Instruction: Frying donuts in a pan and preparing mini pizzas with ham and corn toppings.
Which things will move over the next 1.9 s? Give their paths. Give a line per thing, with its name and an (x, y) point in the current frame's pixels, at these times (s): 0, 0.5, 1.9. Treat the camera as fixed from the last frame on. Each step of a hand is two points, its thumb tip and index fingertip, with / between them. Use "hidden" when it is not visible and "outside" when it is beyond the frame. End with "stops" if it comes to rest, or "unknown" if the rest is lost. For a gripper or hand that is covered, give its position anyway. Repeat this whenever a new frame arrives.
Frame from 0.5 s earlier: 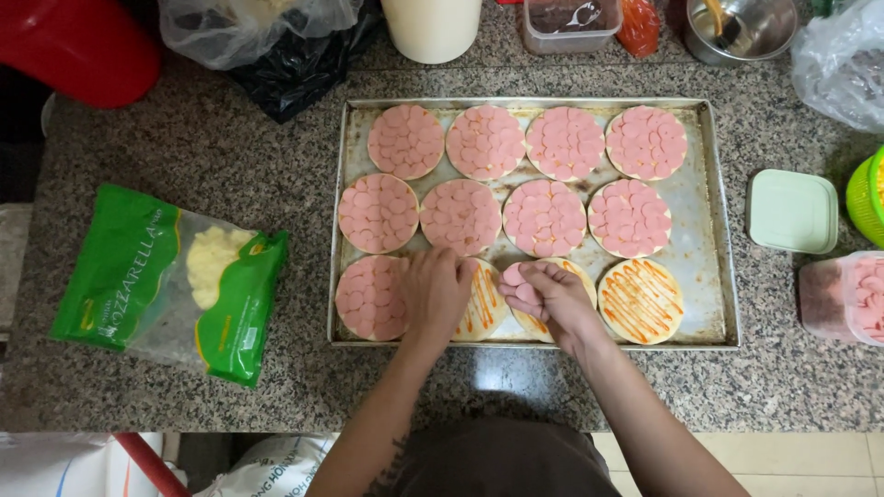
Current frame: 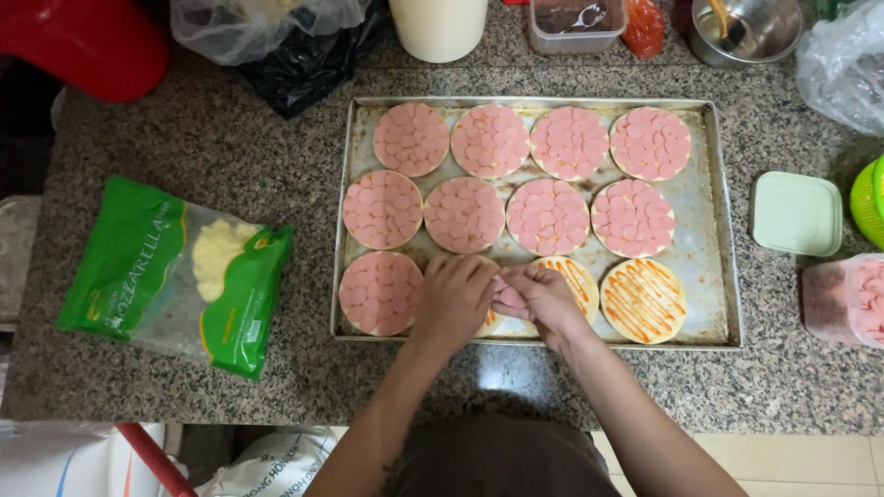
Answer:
stack of pink ham slices: (508, 295) (519, 278) (506, 292)
left hand: (497, 283)/(496, 272) (464, 274)/(458, 278) (493, 281)/(488, 278)
right hand: (503, 270)/(502, 276) (525, 256)/(520, 266) (502, 283)/(495, 279)

